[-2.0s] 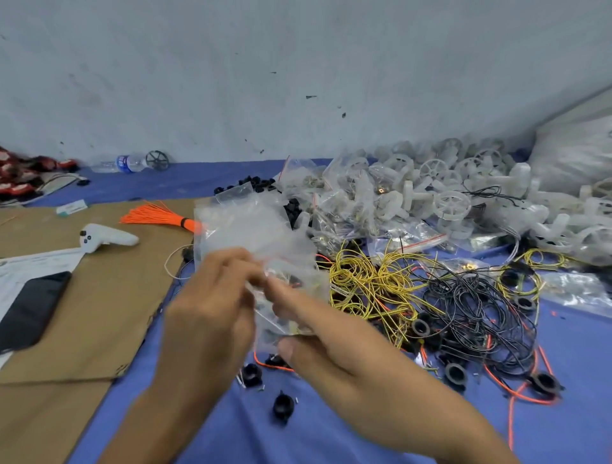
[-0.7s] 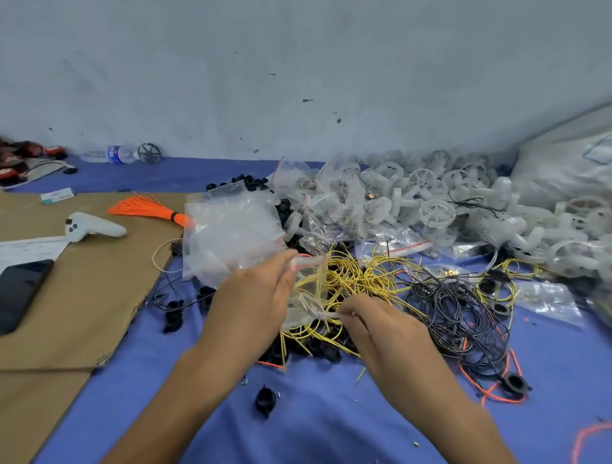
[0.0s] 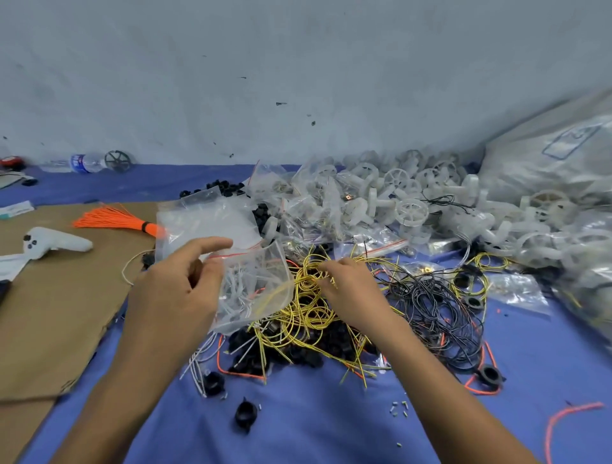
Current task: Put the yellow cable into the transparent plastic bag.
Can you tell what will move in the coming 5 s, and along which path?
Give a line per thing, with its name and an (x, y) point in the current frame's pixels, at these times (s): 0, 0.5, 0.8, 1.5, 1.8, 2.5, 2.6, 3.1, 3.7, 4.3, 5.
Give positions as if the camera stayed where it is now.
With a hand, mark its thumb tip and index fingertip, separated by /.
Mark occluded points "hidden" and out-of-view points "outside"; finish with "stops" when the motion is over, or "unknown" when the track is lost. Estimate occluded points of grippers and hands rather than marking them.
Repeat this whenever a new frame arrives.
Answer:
clear zip bag with red seal: (251, 287) (255, 286) (276, 290) (272, 289) (285, 283) (294, 303) (295, 304) (304, 304) (303, 296) (301, 314) (293, 302)
coiled yellow cable: (330, 273) (350, 247) (379, 257) hidden hidden (299, 302) (298, 303) (311, 304) (307, 307) (303, 309) (288, 303)
coiled black cable: hidden hidden hidden hidden hidden (435, 290) (448, 280) (368, 312) (324, 319) (280, 326) (277, 321)
black plastic ring fittings: hidden hidden hidden hidden hidden hidden hidden hidden (384, 330) (385, 330) (396, 303)
left hand: (218, 257)/(235, 245) (238, 254)/(245, 246) (266, 260)/(267, 243) (311, 334)/(324, 297) (265, 264)/(274, 241) (268, 269)/(279, 249) (269, 270)/(280, 249) (289, 272)/(293, 254) (291, 287)/(302, 265) (275, 272)/(288, 253) (263, 251)/(281, 245)
right hand: (322, 279)/(321, 271) (370, 231)/(367, 238) (396, 230)/(388, 226) unknown

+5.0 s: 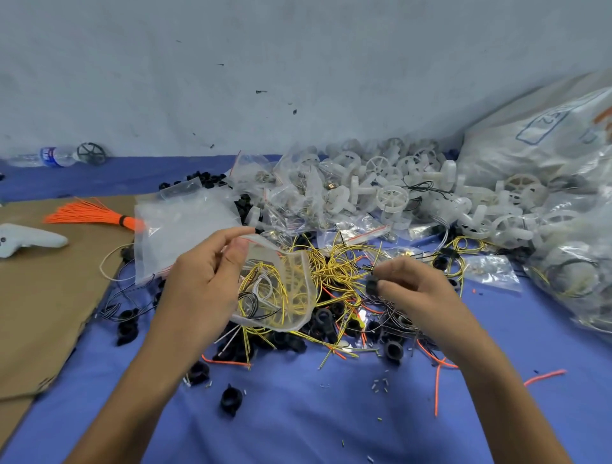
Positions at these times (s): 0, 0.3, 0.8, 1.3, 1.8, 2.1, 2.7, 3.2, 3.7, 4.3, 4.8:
clear zip bag with red seal: (273, 287) (275, 285) (272, 283) (271, 272) (283, 281) (307, 276) (282, 264) (298, 275) stops
coiled yellow cable: (268, 289) (270, 287) (264, 288) (271, 279) (280, 281) (283, 279) (290, 275) (295, 272) (294, 265) (298, 283) (299, 266)
coiled black cable: (256, 306) (258, 305) (251, 303) (248, 290) (261, 295) (263, 294) (268, 290) (272, 288) (271, 280) (274, 279) (277, 278)
black plastic ring fittings: (375, 285) (351, 277) (255, 287) (259, 283) (269, 279) hidden hidden hidden hidden hidden hidden
white plastic spoked wheel: (392, 199) (392, 199) (392, 199) (392, 199) (392, 199) (392, 199) (392, 199) (392, 199) (392, 194) (291, 248) (276, 253)
left hand: (240, 238)/(259, 231) (245, 233)/(265, 229) (246, 235)/(264, 227) (241, 226)/(237, 229) (259, 241)/(253, 242) (293, 260)/(286, 257) (279, 255)/(276, 253) (274, 238)/(271, 233) (271, 237)/(269, 227) (273, 228)/(274, 232) (263, 223)/(260, 217)
right hand: (378, 286)/(373, 276) (353, 284)/(340, 258) (300, 270)/(279, 260) (404, 303)/(393, 294) (412, 308)/(400, 300) (262, 310)/(248, 292) (267, 292)/(261, 282) (387, 227)/(382, 222) (402, 194)/(395, 179) (332, 273)/(296, 259) (443, 221)/(432, 218)

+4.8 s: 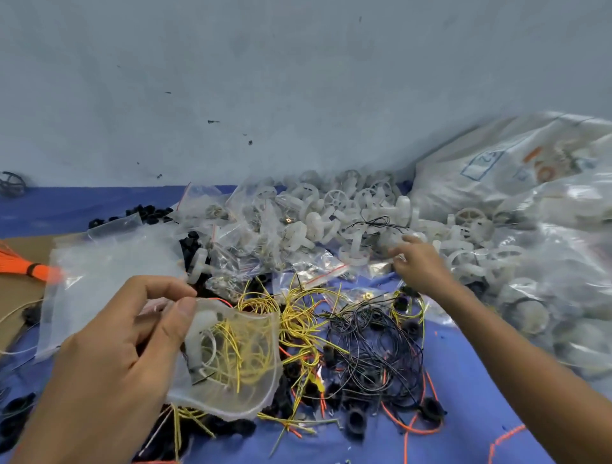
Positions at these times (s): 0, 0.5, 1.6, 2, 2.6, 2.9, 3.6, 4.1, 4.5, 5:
clear zip bag with red seal: (229, 359) (236, 363) (224, 384) (200, 375) (135, 405) (123, 425) (123, 412) (103, 434) (81, 441) outside
coiled yellow cable: (232, 351) (236, 351) (217, 370) (209, 377) (170, 406) (143, 434) (152, 391) (157, 414) (161, 436) outside
white plastic wheel with stem: hidden (434, 231) (229, 364) (183, 375) (143, 425) (117, 449) (113, 463) outside outside outside
small clear bag of hardware: hidden hidden hidden hidden hidden hidden (252, 190) (158, 402) (100, 435) (93, 458)
left hand: (179, 306)/(186, 285) (192, 314)/(200, 297) (196, 319)/(199, 328) (171, 301)/(173, 309) (81, 310)/(82, 308) (63, 316)/(73, 303) (111, 286)/(110, 296) (101, 285)/(101, 292) (9, 442)/(46, 391) (21, 433)/outside
right hand: (401, 260)/(390, 256) (441, 259)/(427, 235) (257, 323)/(248, 308) (255, 383)/(235, 361) (230, 396)/(202, 358) (263, 279)/(250, 287) (280, 212)/(258, 197) (221, 331)/(146, 385) (184, 345)/(175, 346) (233, 340)/(241, 328)

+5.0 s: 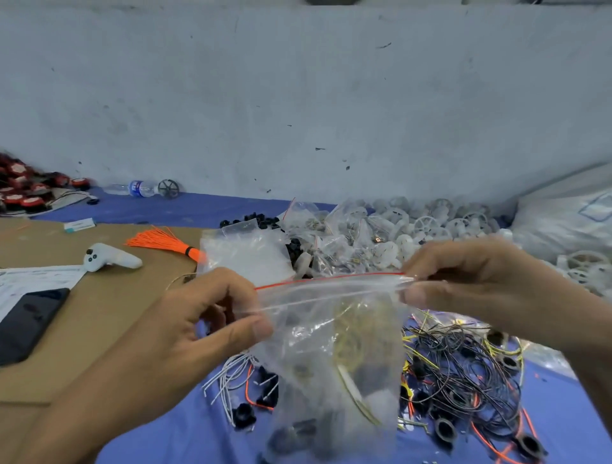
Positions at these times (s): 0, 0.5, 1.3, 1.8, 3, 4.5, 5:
clear zip bag with red seal: (335, 364) (348, 388) (329, 400) (331, 399) (329, 399) hidden hidden
coiled yellow cable: (354, 368) (344, 393) (326, 400) (326, 396) (329, 408) hidden hidden
black plastic ring fittings: (292, 438) (307, 447) (290, 444) (297, 442) (294, 445) hidden hidden
white plastic wheel with stem: (368, 407) (354, 430) (342, 426) (344, 420) (336, 419) hidden hidden
small clear bag of hardware: (311, 349) (319, 383) (309, 379) (314, 378) hidden hidden hidden
left hand: (282, 322)/(256, 324) (281, 331)/(283, 298) (277, 325)/(267, 304) (290, 326)/(287, 325) (324, 332)/(320, 326) unknown
right hand: (395, 300)/(388, 299) (405, 317)/(393, 305) (293, 321)/(300, 319) (304, 319)/(313, 321) (337, 332)/(342, 331) unknown

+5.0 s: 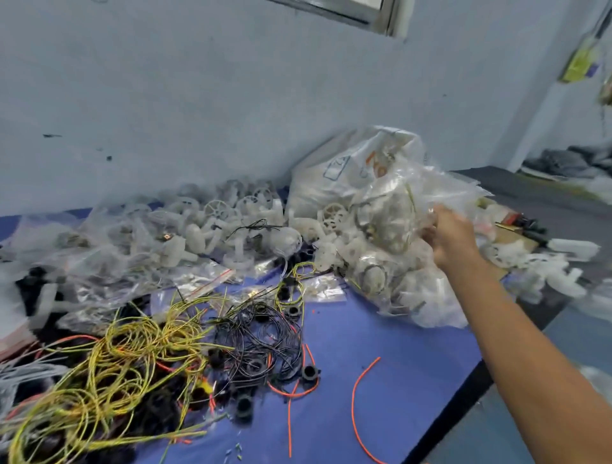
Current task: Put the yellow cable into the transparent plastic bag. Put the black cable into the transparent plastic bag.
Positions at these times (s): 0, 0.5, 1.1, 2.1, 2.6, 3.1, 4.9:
clear zip bag with red seal: outside outside outside outside outside (27, 428) outside

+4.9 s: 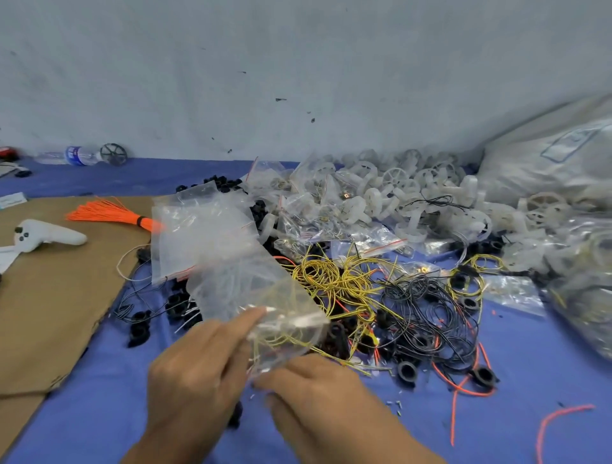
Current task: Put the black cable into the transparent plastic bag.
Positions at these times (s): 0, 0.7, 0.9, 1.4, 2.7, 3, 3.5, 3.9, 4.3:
clear zip bag with red seal: (258, 306) (230, 295) (227, 294) (237, 288) (224, 301) (253, 307) (259, 309) (264, 311) (269, 315)
coiled yellow cable: (320, 275) (317, 267) (317, 263) (419, 220) (247, 308) (231, 298) (233, 306) (239, 309) (240, 311)
left hand: (238, 329)/(256, 302) (232, 309)/(230, 280) (236, 312)/(235, 283) (255, 303)/(249, 277) (278, 333)/(292, 294) (280, 342)/(299, 307) (277, 324)/(288, 299) (277, 326)/(290, 302) (278, 328)/(292, 305)
right hand: (296, 382)/(275, 373) (306, 276)/(313, 273) (316, 264)/(320, 265) (437, 238)/(427, 231) (253, 301)/(236, 289) (289, 323)/(300, 307) (300, 347)/(278, 335) (420, 318)/(420, 326) (396, 284)/(404, 287)

